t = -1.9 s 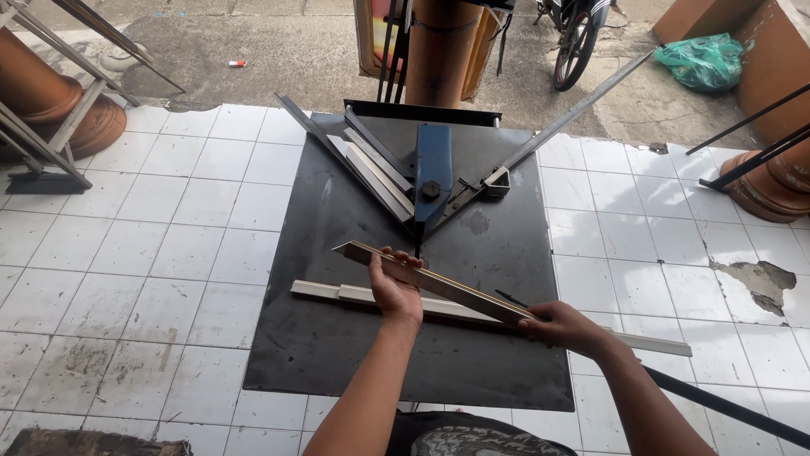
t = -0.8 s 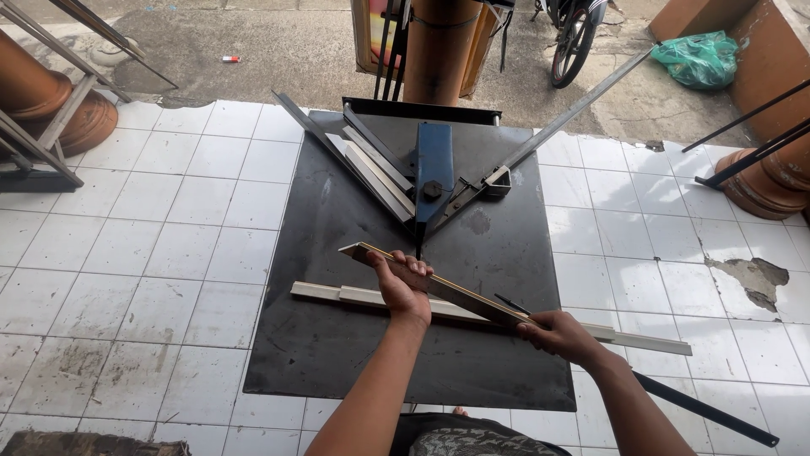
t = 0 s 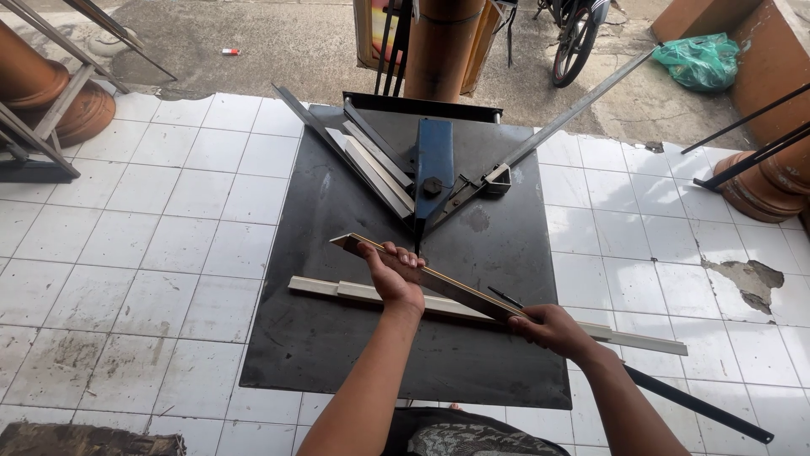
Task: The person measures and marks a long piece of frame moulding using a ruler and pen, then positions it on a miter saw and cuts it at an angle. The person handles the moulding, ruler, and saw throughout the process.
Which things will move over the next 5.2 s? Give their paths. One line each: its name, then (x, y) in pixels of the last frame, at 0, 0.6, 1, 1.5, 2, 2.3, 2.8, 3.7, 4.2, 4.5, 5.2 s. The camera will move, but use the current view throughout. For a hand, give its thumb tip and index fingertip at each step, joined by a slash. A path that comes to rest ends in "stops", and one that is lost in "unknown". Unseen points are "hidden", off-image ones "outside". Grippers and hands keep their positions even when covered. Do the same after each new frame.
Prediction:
gold-edged frame moulding: (437, 274) (430, 270) (426, 270) (426, 274) (403, 273) (408, 272) (405, 277) stops
long steel ruler: (551, 333) (551, 324) (552, 315) (545, 321) (521, 311) (543, 312) (537, 314) (536, 304) stops
black pen: (509, 299) (505, 288) (526, 241) (542, 202) (536, 292) (537, 285) (562, 276) (584, 252) stops
left hand: (356, 245)/(391, 252) (342, 243)/(376, 249) (325, 245)/(358, 252) (314, 245)/(347, 251) (286, 250)/(315, 253) (285, 249)/(314, 251) (275, 259)/(303, 258) (256, 267)/(282, 259) (252, 272)/(277, 264) stops
right hand: (509, 318)/(520, 338) (506, 308)/(514, 324) (525, 272)/(513, 264) (544, 226)/(524, 230) (504, 295)/(501, 300) (506, 296)/(503, 297) (530, 285)/(520, 271) (555, 286)/(554, 276) stops

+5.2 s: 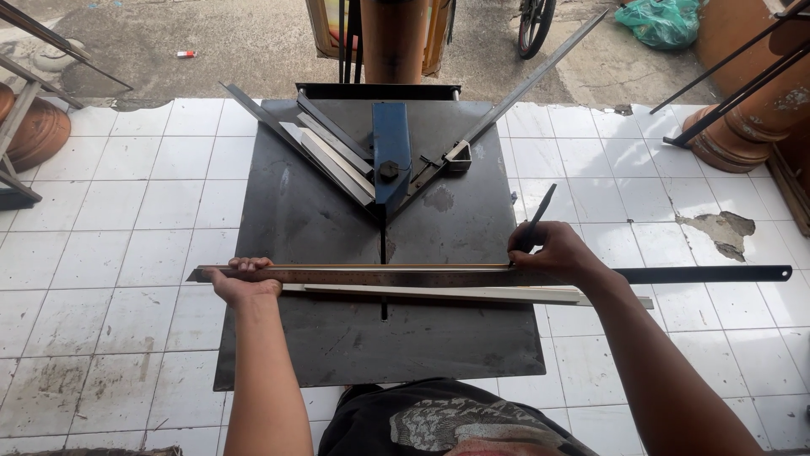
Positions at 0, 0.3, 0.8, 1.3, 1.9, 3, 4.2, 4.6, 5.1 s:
gold-edged frame moulding: (367, 267) (367, 266) (368, 266) (367, 265) (367, 264) (332, 327) (338, 336) (334, 327) (455, 162)
long steel ruler: (487, 277) (488, 278) (489, 279) (484, 279) (485, 278) (416, 334) (431, 351) stops
black pen: (535, 220) (536, 221) (538, 223) (539, 223) (539, 222) (477, 343) (462, 317) (454, 320) (454, 320)
left hand: (205, 277)/(232, 266) (205, 275)/(232, 265) (206, 274)/(233, 264) (204, 273)/(231, 262) (205, 272)/(232, 261) (194, 330)/(214, 330) (381, 346)/(377, 324) (380, 332)/(385, 325) (369, 280)/(362, 261)
right hand: (508, 260)/(508, 247) (510, 260)/(508, 249) (510, 261)/(509, 249) (508, 260)/(508, 249) (509, 260)/(509, 250) (464, 333)/(466, 321) (483, 322)/(482, 315) (468, 304)/(462, 299) (443, 249)/(425, 246)

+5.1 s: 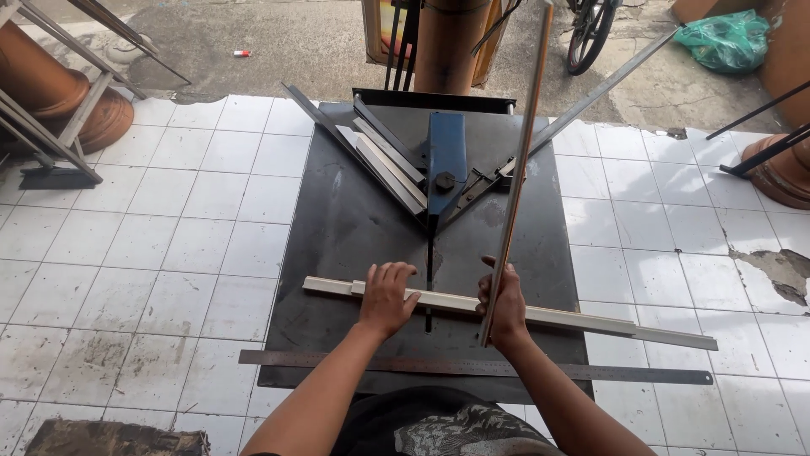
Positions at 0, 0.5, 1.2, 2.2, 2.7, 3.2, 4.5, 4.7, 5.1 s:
gold-edged frame moulding: (518, 177) (504, 230) (479, 234) (476, 239) (472, 245) (469, 244) (477, 238) stops
long white frame moulding: (509, 314) (476, 303) (468, 295) hidden hidden hidden hidden (447, 294) (447, 294)
shorter white frame moulding: (483, 307) (479, 332) (426, 296) (433, 290) stops
metal sliding stop block: (506, 175) (506, 175) (506, 175) (506, 175) (509, 173) (509, 177) (550, 133) stops
left hand: (416, 289)/(411, 269) (385, 333)/(402, 318) (362, 327)/(368, 305) (515, 212)/(507, 178) (513, 213)/(492, 183) (513, 206)/(497, 177) (482, 244)/(477, 226) (420, 297)/(405, 282) (399, 297)/(395, 286)
right hand: (499, 265)/(479, 260) (464, 255)/(457, 256) (478, 309)/(479, 286) (534, 186)/(535, 186) (496, 169)/(500, 170) (501, 158)/(510, 159) (536, 184)/(536, 180) (520, 225)/(520, 221) (475, 236)/(492, 227)

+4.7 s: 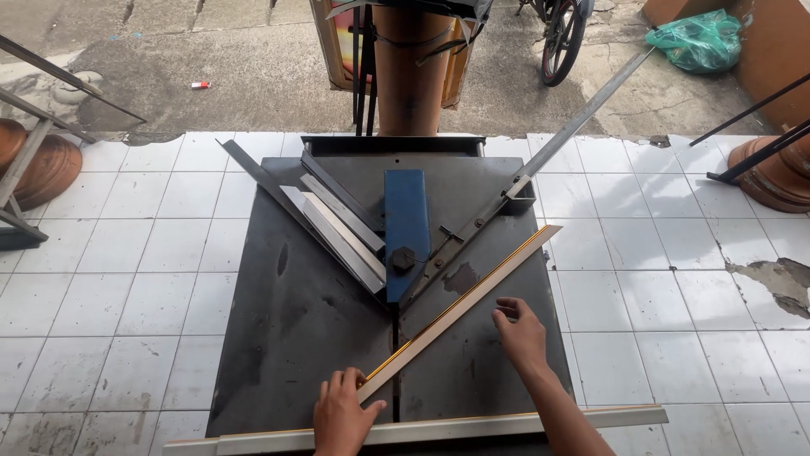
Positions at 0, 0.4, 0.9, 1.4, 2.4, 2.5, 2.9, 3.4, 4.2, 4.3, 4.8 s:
gold-edged frame moulding: (449, 317) (446, 322) (438, 324) (419, 310) (434, 296) (433, 294) (443, 286) (443, 284) (453, 278) (465, 265) (467, 264)
left hand: (385, 402)/(367, 383) (360, 402)/(353, 393) (361, 417)/(349, 408) (340, 410)/(337, 392) (361, 375)/(352, 375) (364, 372)/(355, 371) (364, 367)/(354, 367) (333, 350)/(337, 326) (521, 281)/(519, 244) (529, 258)/(524, 224) (536, 249)/(520, 220)
right hand: (497, 308)/(498, 300) (445, 326)/(465, 308) (438, 329)/(459, 306) (413, 331)/(425, 303) (420, 314)/(433, 286) (423, 310)/(436, 283) (429, 305)/(442, 281) (434, 300)/(447, 276) (536, 215)/(540, 214) (538, 203)/(541, 198) (505, 189)/(516, 182)

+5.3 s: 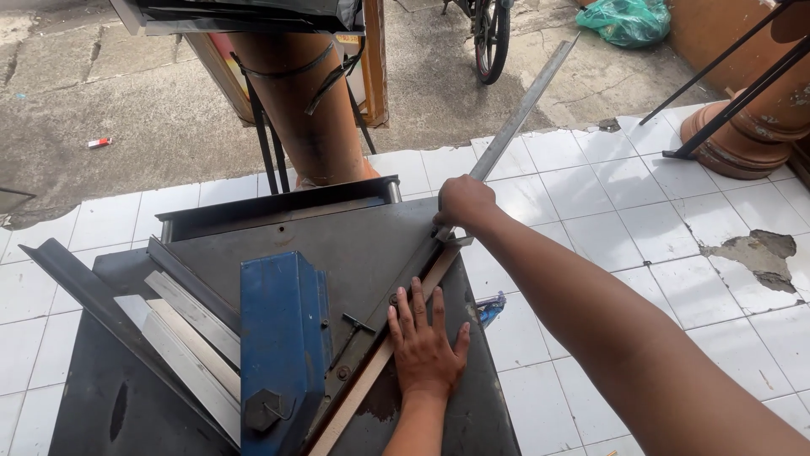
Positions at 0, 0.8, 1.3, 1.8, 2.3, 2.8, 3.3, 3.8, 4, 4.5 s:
gold-edged frame moulding: (380, 358) (381, 359) (349, 409) (350, 407) (369, 379) (365, 383) (388, 345) (404, 321) (397, 331) (393, 358)
metal sliding stop block: (453, 231) (468, 202) (437, 238) stops
left hand: (467, 322)/(435, 286) (467, 320)/(436, 285) (441, 372)/(434, 343) outside outside outside outside stops
right hand: (438, 221)/(446, 213) (442, 216)/(451, 187) (463, 361)/(470, 341) outside/(336, 436) (338, 432)/(368, 392) outside/(343, 408) (342, 416)/(363, 372) (362, 380)/(381, 341) (351, 403)/(373, 360) outside/(326, 441)

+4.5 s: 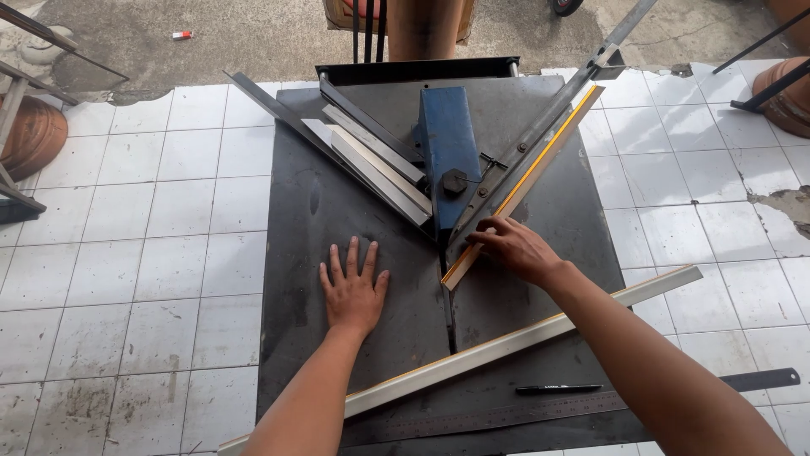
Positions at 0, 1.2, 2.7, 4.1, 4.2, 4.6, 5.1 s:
gold-edged frame moulding: (521, 187) (515, 182) (514, 159) (521, 179) stops
miter saw sliding table: (443, 255) (444, 254) (442, 233) (444, 254) stops
right hand: (481, 246)/(471, 234) (478, 251)/(484, 216) (487, 224)/(483, 188) (487, 241)/(482, 213) (490, 238)/(482, 215) (489, 233)/(485, 226) (486, 239)/(477, 220)

